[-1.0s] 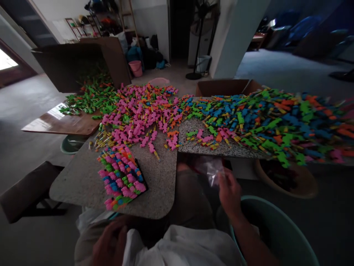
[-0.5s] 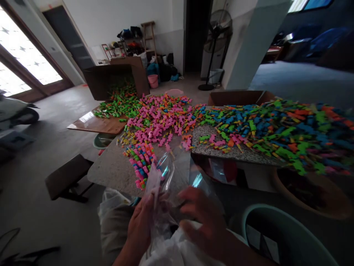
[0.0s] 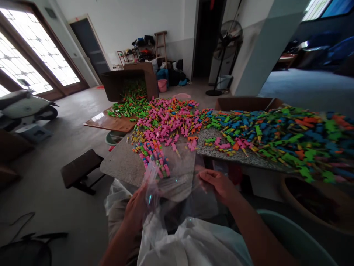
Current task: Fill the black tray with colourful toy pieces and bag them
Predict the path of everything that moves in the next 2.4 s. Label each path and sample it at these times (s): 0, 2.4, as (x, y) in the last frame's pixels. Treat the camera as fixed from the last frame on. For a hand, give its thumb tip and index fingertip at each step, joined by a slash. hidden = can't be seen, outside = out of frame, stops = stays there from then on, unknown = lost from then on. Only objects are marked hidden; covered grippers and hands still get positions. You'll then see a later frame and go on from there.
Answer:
clear plastic bag: (174, 181) (118, 143)
left hand: (148, 183)/(151, 184) (101, 153)/(99, 154)
right hand: (199, 173)/(198, 178) (169, 183)/(168, 178)

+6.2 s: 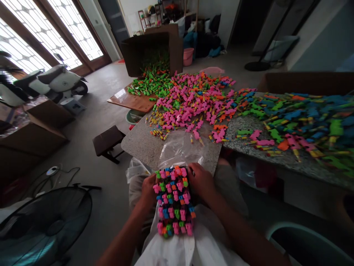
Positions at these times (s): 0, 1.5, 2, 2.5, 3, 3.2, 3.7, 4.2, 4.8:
black tray filled with colourful toys: (174, 201) (181, 167) (181, 166) (181, 169) (181, 168) (181, 168) (184, 169) (184, 169) (181, 167)
clear plastic bag: (181, 151) (183, 130) (182, 130) (181, 134) (180, 137) (178, 138) (181, 140) (184, 142) (178, 154)
left hand: (163, 178)/(160, 185) (167, 148)/(169, 150) (163, 158)/(167, 156) (166, 167)/(166, 167) (166, 174)/(167, 171) (166, 179)/(168, 177) (166, 186)/(169, 184) (166, 188)/(169, 185) (164, 192)/(164, 194)
right hand: (189, 168)/(186, 169) (195, 143)/(193, 146) (196, 157)/(193, 157) (197, 161)/(196, 160) (199, 166)/(197, 167) (200, 169)/(199, 169) (204, 177)/(202, 177) unknown

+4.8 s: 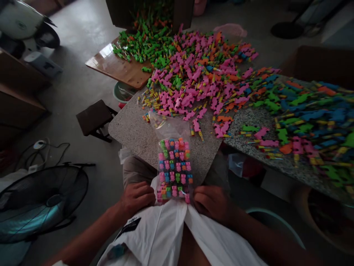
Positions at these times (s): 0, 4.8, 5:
left hand: (154, 202)/(154, 201) (192, 143)/(191, 137) (169, 136)/(166, 125)

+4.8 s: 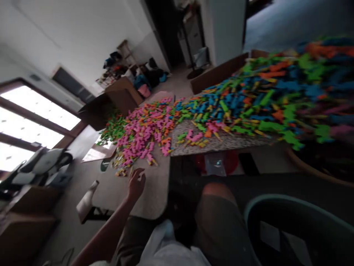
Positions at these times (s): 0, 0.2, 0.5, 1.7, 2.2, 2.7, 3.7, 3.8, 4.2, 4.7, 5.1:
pink toy piece with yellow tip: hidden hidden hidden hidden hidden hidden hidden hidden (142, 166) (126, 176) (117, 188)
left hand: (143, 174)/(144, 170) (133, 179)/(129, 172) (130, 176)/(123, 171) (150, 163)/(147, 154) unknown

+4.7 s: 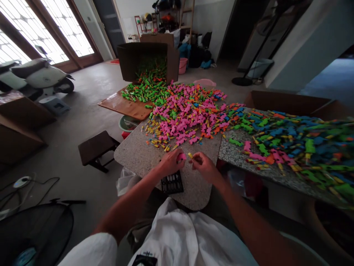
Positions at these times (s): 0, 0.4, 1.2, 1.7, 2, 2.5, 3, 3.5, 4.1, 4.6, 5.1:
pink toy piece with yellow tip: (185, 157) (182, 166) (174, 172) (164, 155) (158, 154) (152, 157) stops
pink toy piece with yellow tip: hidden hidden hidden hidden hidden (178, 144) (180, 146) (173, 159) (165, 163) stops
left hand: (184, 161)/(185, 155) (183, 170)/(186, 162) (177, 175)/(181, 160) (159, 171)/(159, 164) (161, 173)/(160, 164) (160, 173)/(160, 162) (163, 165)/(162, 160) (162, 165)/(162, 164) stops
right hand: (191, 160)/(191, 158) (190, 169)/(186, 164) (186, 174)/(182, 174) (165, 163)/(164, 164) (161, 163)/(162, 162) (166, 158)/(165, 157) (176, 151)/(177, 155) (165, 167)/(165, 166) (165, 170)/(165, 169) stops

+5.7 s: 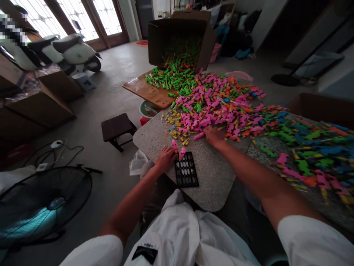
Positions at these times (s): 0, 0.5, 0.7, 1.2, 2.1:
pink toy piece with yellow tip: hidden (202, 158) (195, 164) (188, 167) (182, 161)
right hand: (207, 133)/(204, 133) (192, 161)/(192, 163) (186, 167)/(184, 167) (185, 169)/(181, 168) (183, 167)/(183, 167)

